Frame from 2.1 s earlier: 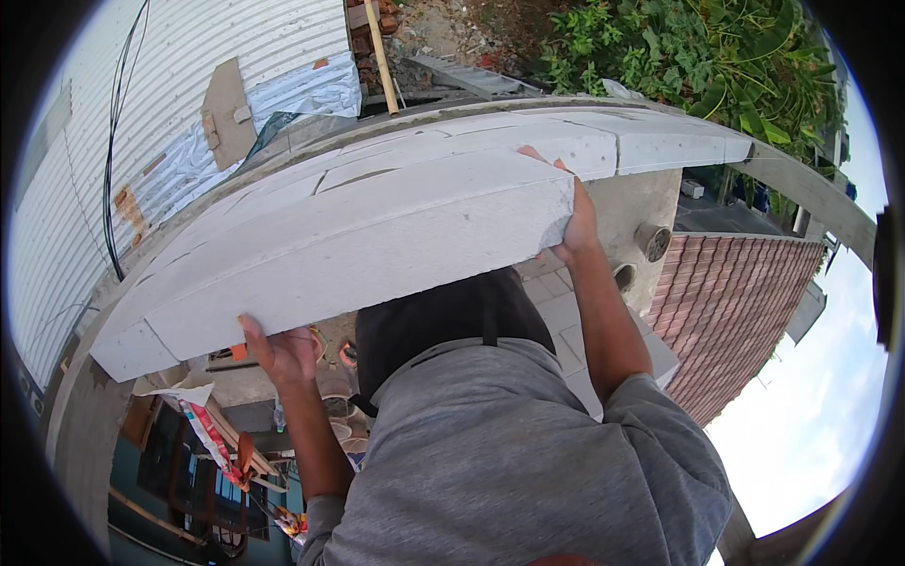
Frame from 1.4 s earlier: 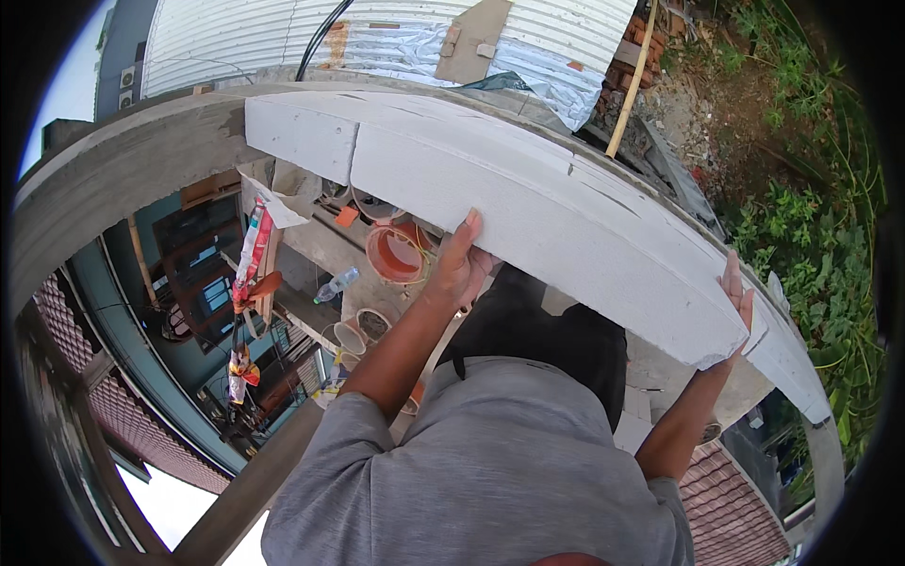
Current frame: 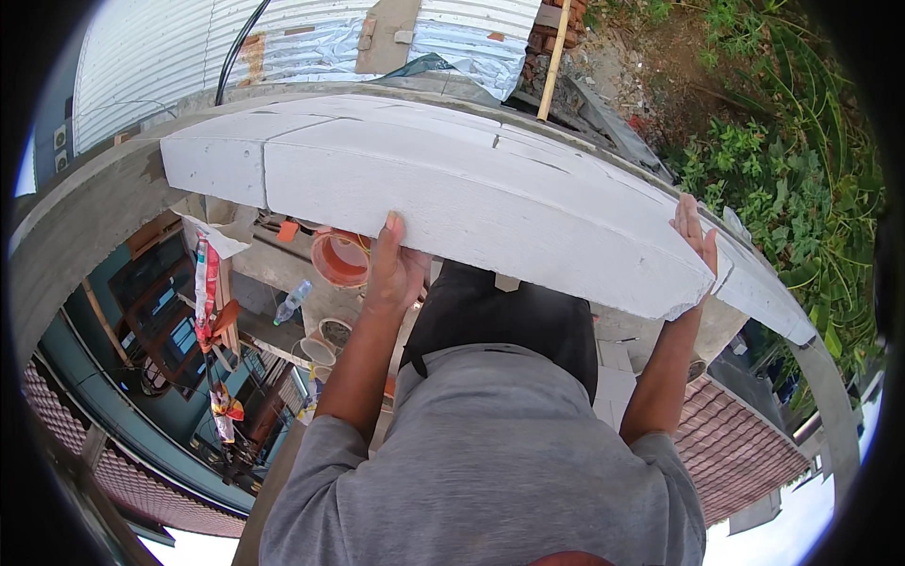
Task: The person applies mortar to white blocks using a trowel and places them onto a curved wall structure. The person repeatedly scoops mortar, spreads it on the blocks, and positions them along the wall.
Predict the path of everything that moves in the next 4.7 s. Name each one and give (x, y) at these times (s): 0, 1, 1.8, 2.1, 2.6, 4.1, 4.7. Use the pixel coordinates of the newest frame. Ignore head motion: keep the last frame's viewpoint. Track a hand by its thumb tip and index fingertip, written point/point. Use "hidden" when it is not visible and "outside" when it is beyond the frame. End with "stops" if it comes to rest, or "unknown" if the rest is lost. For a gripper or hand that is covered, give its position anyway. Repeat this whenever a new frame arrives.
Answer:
large white block with chipped corner: (488, 226) (510, 221) (509, 209) (528, 213) (506, 212) (507, 218) (525, 217)
left hand: (389, 220)/(401, 191) (378, 194)/(393, 171) (426, 229)/(340, 187) (521, 240)/(465, 159) unknown
right hand: (716, 229)/(687, 199) (711, 221)/(677, 189) (696, 212)/(676, 225) (703, 216)/(678, 187) (735, 230)/(714, 196) (731, 236)/(714, 203) (743, 239)/(724, 203)

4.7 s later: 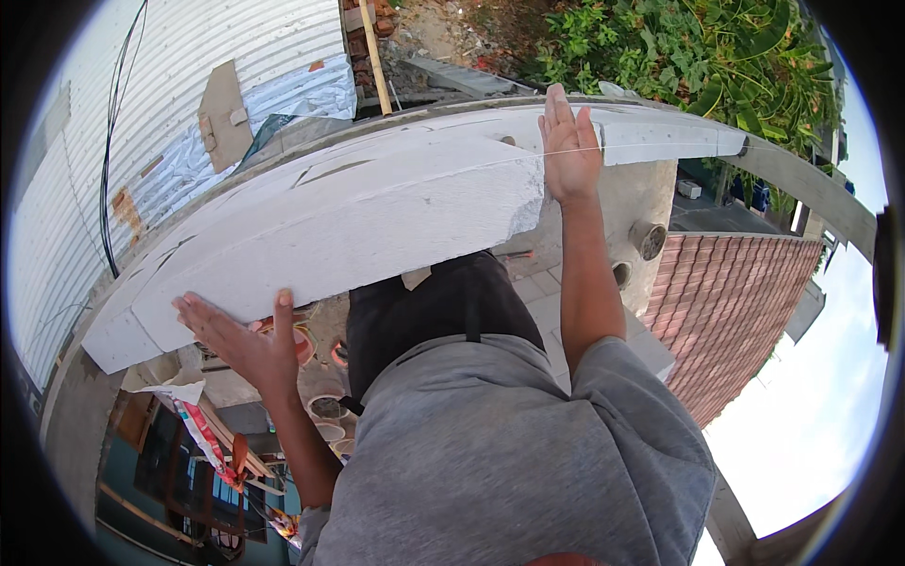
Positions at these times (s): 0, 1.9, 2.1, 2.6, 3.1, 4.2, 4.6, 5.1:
large white block with chipped corner: (346, 241) (296, 248) (306, 232) (298, 233) stops
wooden-handled trowel: hidden (311, 293) (311, 293) (311, 293) (311, 293) (331, 231) (323, 252) (342, 242)
left hand: (283, 291)/(189, 293) (286, 343)/(209, 331) (298, 348)/(215, 338) (417, 353)/(361, 356) (488, 333)/(464, 340) (476, 344)/(453, 344) stops
right hand: (588, 108)/(553, 87) (261, 393)/(301, 370) (267, 356)/(307, 345) (285, 355)/(310, 344) (364, 368)/(366, 361) (353, 225)/(344, 221) (344, 250)/(348, 244) (362, 251)/(373, 237)

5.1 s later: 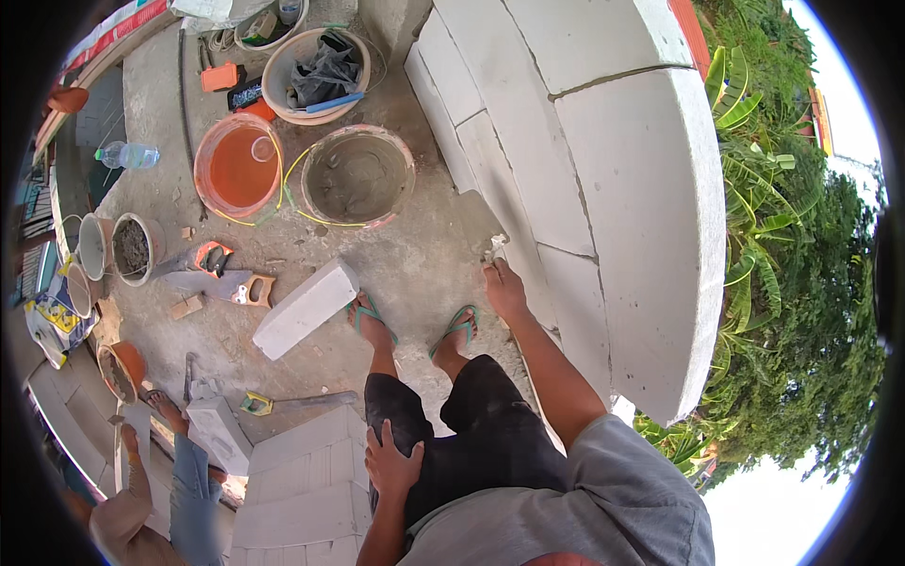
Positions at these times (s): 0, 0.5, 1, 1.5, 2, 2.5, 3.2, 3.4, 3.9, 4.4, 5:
wooden-handled trowel: (488, 236) (561, 149) (643, 146) (592, 421) (609, 378) (596, 289) (662, 240) (794, 333) (697, 341) (662, 363) (666, 280)
left hand: (420, 447)/(384, 423) (410, 445)/(375, 419) (396, 442)/(365, 417) (366, 424)/(339, 405) (406, 436)/(374, 417) (368, 442)/(342, 425) (306, 410)/(282, 392) (299, 380)/(275, 355) (278, 368)/(249, 345) (407, 335)/(367, 307) (397, 406)/(350, 380)
right hand: (485, 265)/(490, 272) (539, 180)/(544, 192) (612, 195)/(602, 212) (586, 443)/(586, 443) (597, 407)/(598, 404) (578, 318)/(578, 321) (651, 294)/(625, 308) (774, 384)/(750, 394) (702, 353)/(694, 365) (664, 372)/(669, 385) (667, 291)/(668, 308)

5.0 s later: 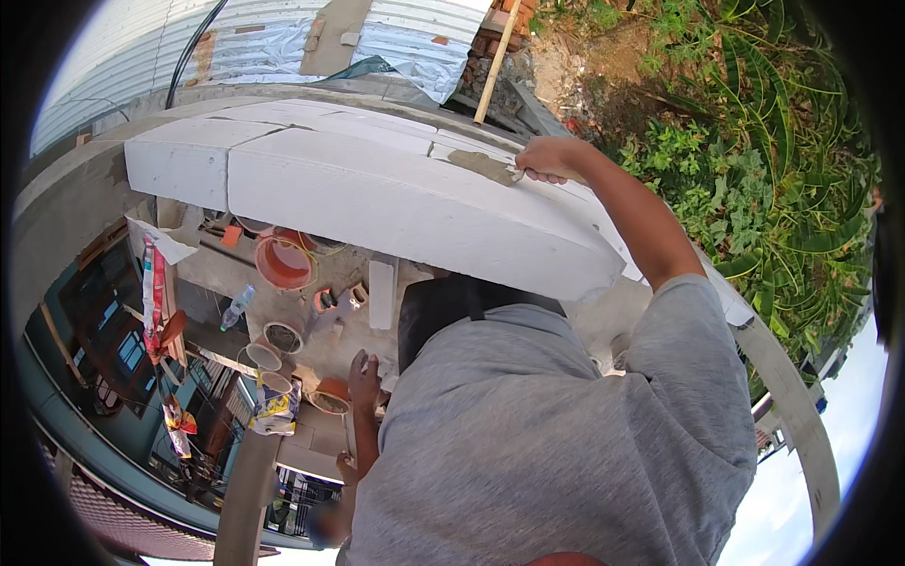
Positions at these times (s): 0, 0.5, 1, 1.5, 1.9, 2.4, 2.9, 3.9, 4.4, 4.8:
wooden-handled trowel: (498, 170) (434, 144) (327, 123) (325, 115) (275, 114) (217, 110) (290, 137) (333, 411) (354, 413) (376, 405)
left hand: (374, 358)/(364, 352) (388, 374)/(377, 369) (397, 385)/(387, 383) (399, 388)/(390, 386) (415, 405)/(406, 402) (425, 403)/(417, 401) (441, 372)/(430, 368) (451, 399)/(455, 396) (450, 391)/(453, 388) (460, 374)/(462, 369)
right hand: (522, 167)/(539, 179) (452, 134)/(473, 145) (342, 114)/(361, 121) (342, 104)/(357, 110) (284, 104)/(294, 107) (227, 97)/(239, 100) (314, 119)/(352, 147) (352, 418)/(363, 408) (376, 417)/(381, 409) (393, 413)/(400, 400)

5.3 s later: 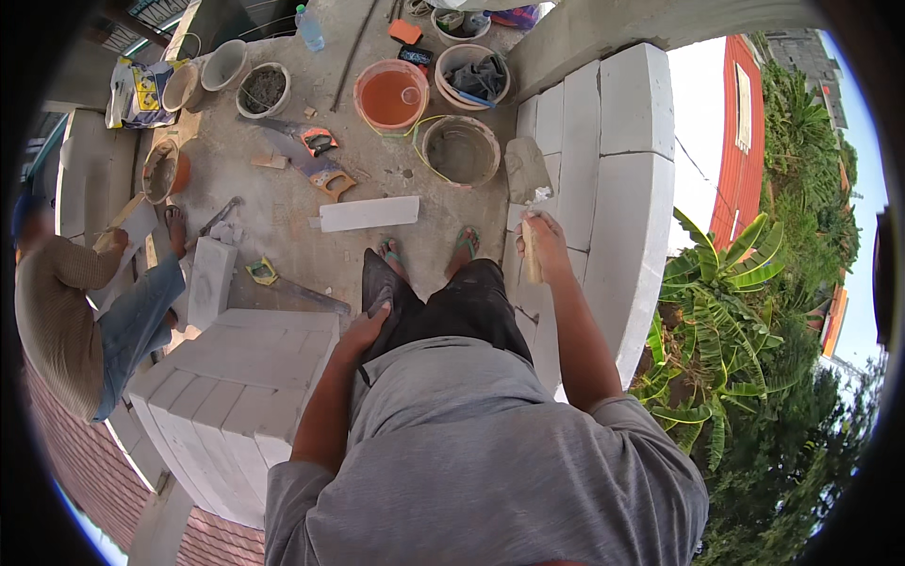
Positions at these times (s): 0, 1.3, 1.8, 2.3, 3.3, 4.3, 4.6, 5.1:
wooden-handled trowel: (530, 191) (493, 169) (510, 221) (428, 114) (506, 188) (501, 320) (474, 368) (490, 437)
mortar bucket with yellow handle: (461, 151) (461, 151) (461, 151) (461, 151) (473, 214) (474, 295) (455, 309) (455, 309)
right hand: (528, 215)/(521, 218) (491, 185)/(490, 192) (501, 235)/(505, 241) (415, 131)/(419, 128) (491, 207)/(496, 209) (467, 335)/(467, 328) (465, 391)/(463, 385) (475, 455)/(476, 448)

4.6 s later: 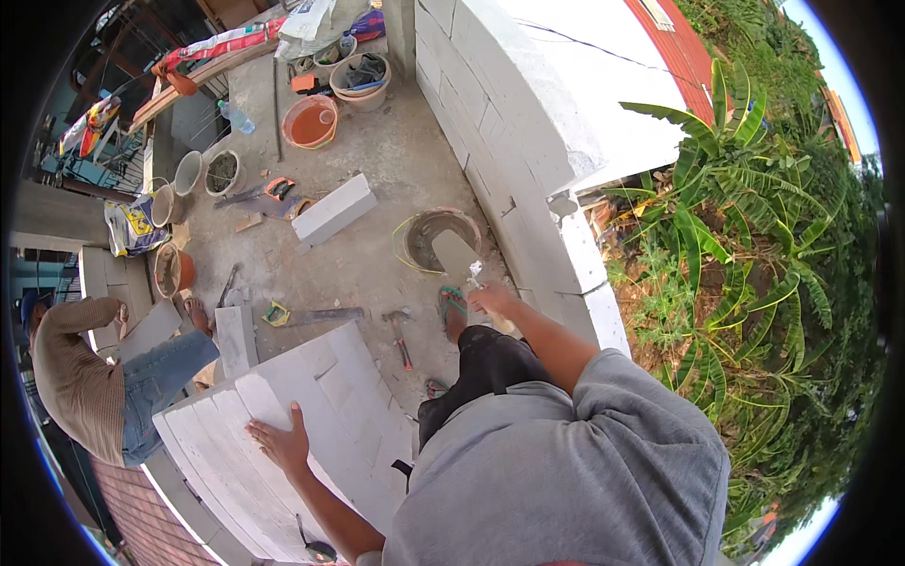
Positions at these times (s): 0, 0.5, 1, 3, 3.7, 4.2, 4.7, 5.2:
wooden-handled trowel: (464, 265) (525, 336) (516, 315) (479, 294) (478, 308) (455, 282) (481, 276) (465, 287)
left hand: (294, 405)/(248, 421) (298, 419)/(246, 422) (294, 408)/(252, 423) (291, 415)/(253, 424) (291, 409)/(257, 422) (291, 411)/(258, 431) (287, 415)/(257, 435) (279, 436)/(265, 453)
right hand: (467, 293)/(468, 293) (521, 369)/(522, 364) (507, 344)/(510, 344) (481, 307)/(492, 306) (472, 306)/(476, 312) (453, 274)/(446, 281) (488, 285)/(497, 285) (465, 292)/(472, 299)

